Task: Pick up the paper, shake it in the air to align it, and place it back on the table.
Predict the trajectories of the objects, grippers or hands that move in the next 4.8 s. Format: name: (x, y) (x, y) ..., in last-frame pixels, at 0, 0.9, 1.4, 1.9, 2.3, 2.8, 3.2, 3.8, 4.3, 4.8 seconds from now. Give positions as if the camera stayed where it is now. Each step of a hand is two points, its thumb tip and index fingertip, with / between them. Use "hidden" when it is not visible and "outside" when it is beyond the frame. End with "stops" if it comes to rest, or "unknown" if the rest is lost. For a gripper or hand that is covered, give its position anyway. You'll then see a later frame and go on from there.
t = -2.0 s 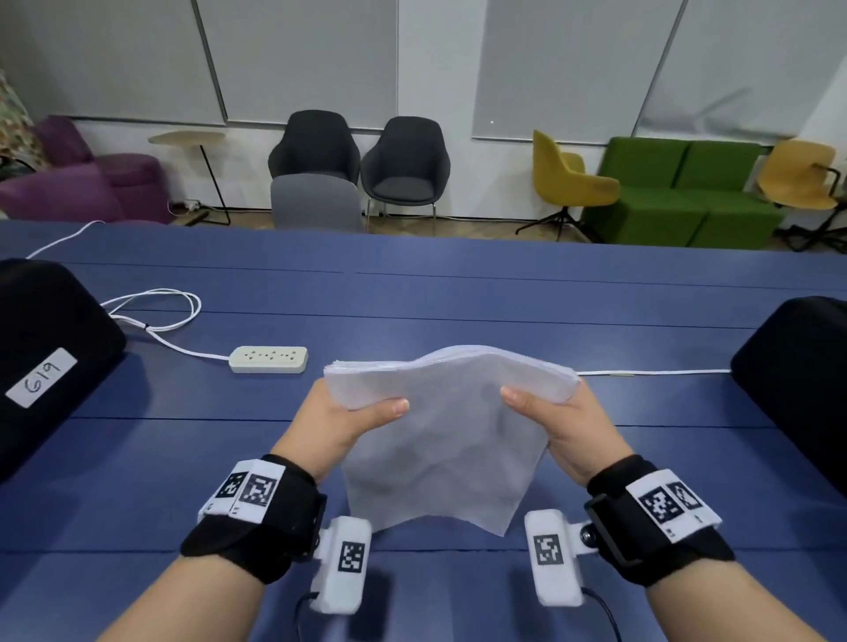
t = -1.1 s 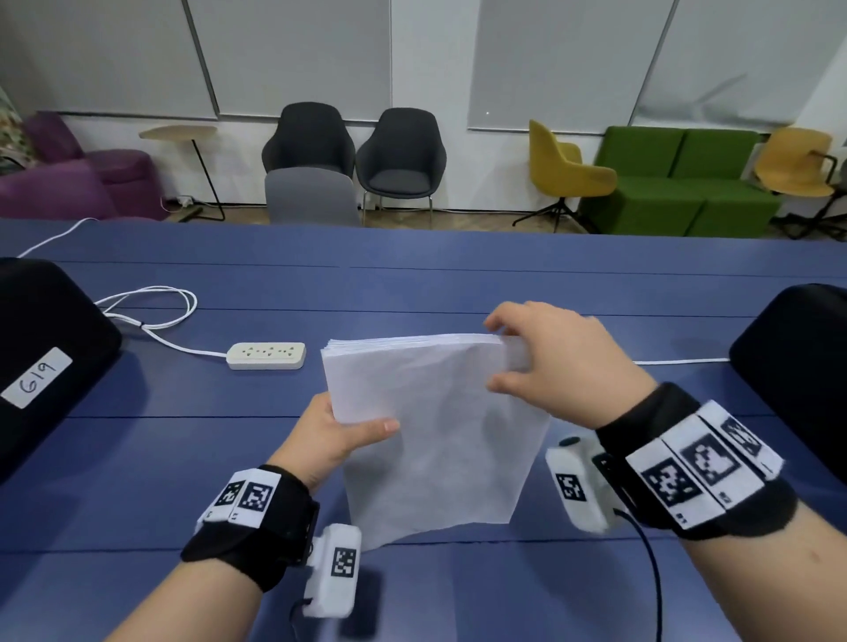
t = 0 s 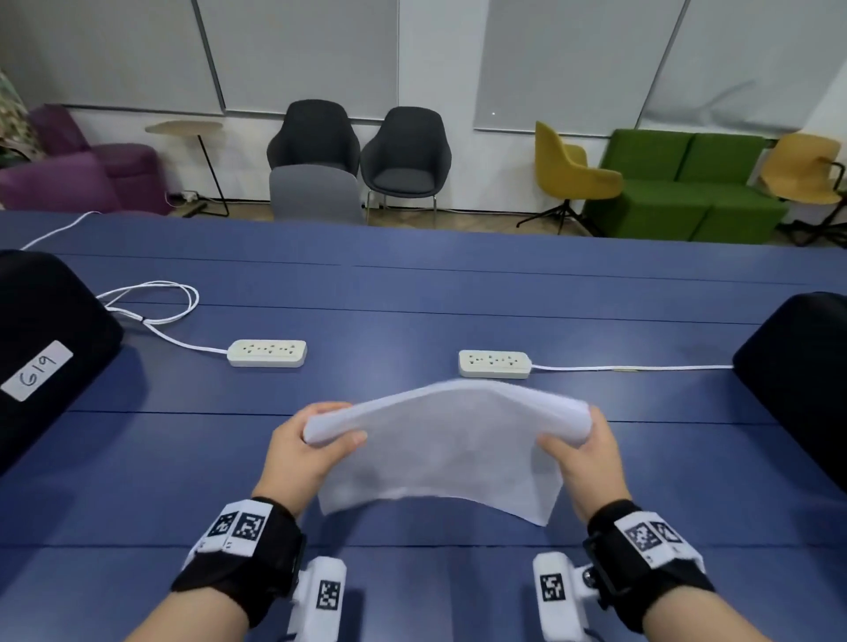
stack of white paper: (447, 443) (446, 422) (446, 430) (443, 436) (440, 437) (437, 451) (435, 456) (426, 460) (419, 402) (462, 374)
left hand: (366, 438)/(353, 412) (365, 427)/(358, 411) (367, 434)/(363, 420) (354, 442)/(354, 421) (350, 440)/(349, 417) (352, 443)/(349, 417) (350, 450)/(347, 422) (355, 466)/(353, 438) (317, 400)/(309, 384) (407, 375)/(419, 360)
right hand: (543, 443)/(553, 407) (534, 419)/(540, 393) (548, 439)/(547, 413) (555, 433)/(565, 422) (557, 429)/(563, 415) (560, 431)/(558, 408) (548, 428)/(556, 415) (431, 437)/(441, 421) (473, 391)/(474, 392) (497, 409)/(500, 395)

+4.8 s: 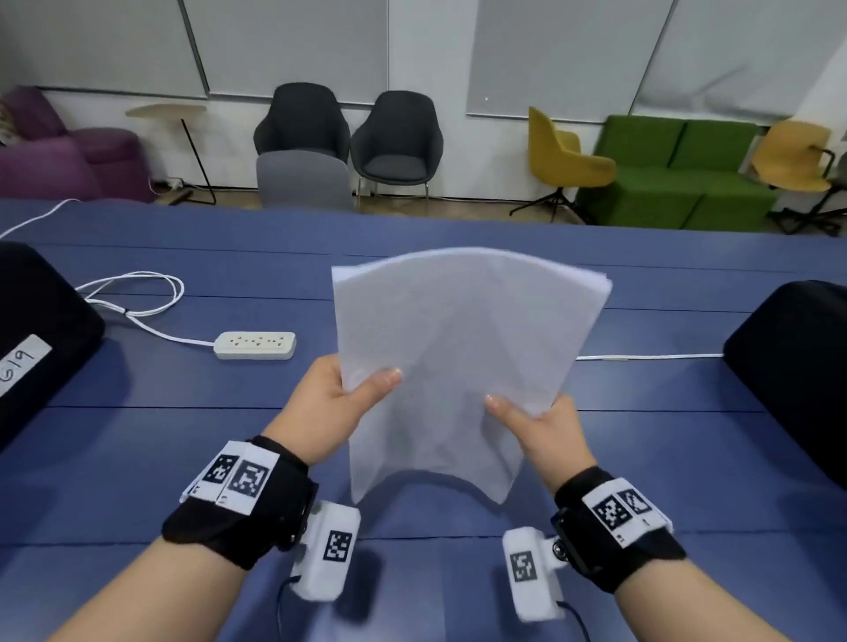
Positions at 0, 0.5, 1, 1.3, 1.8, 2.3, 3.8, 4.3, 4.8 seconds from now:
stack of white paper: (453, 367) (442, 402) (446, 412) (447, 414) (443, 387) (437, 412) (382, 425) (390, 431) (392, 431)
left hand: (396, 369)/(408, 353) (398, 398)/(403, 387) (375, 308)/(405, 330) (369, 315)/(405, 322) (392, 350)/(393, 331) (389, 414)/(391, 391) (337, 473)/(335, 459) (340, 476)/(338, 464) (342, 479)/(338, 467)
right hand: (488, 402)/(491, 388) (481, 410)/(484, 394) (528, 312)/(500, 346) (537, 316)/(498, 329) (505, 335)/(500, 327) (487, 401)/(492, 396) (425, 462)/(442, 465) (440, 474)/(454, 477) (441, 473)/(456, 479)

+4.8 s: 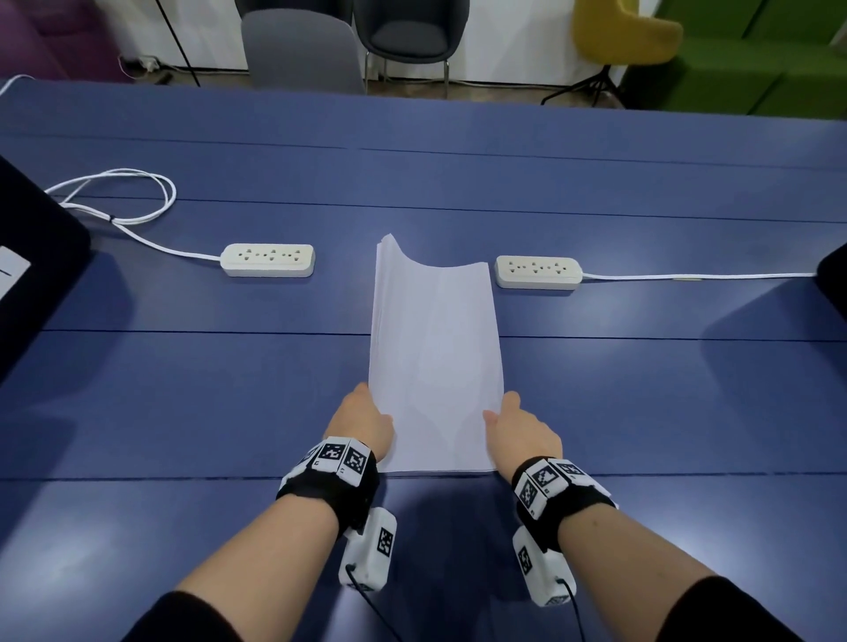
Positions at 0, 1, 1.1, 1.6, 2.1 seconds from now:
left hand: (381, 412)/(376, 398) (379, 404)/(353, 398) (361, 414)/(355, 410) (352, 428)/(354, 417) (350, 425)/(354, 414)
right hand: (492, 409)/(508, 413) (507, 422)/(519, 434) stops

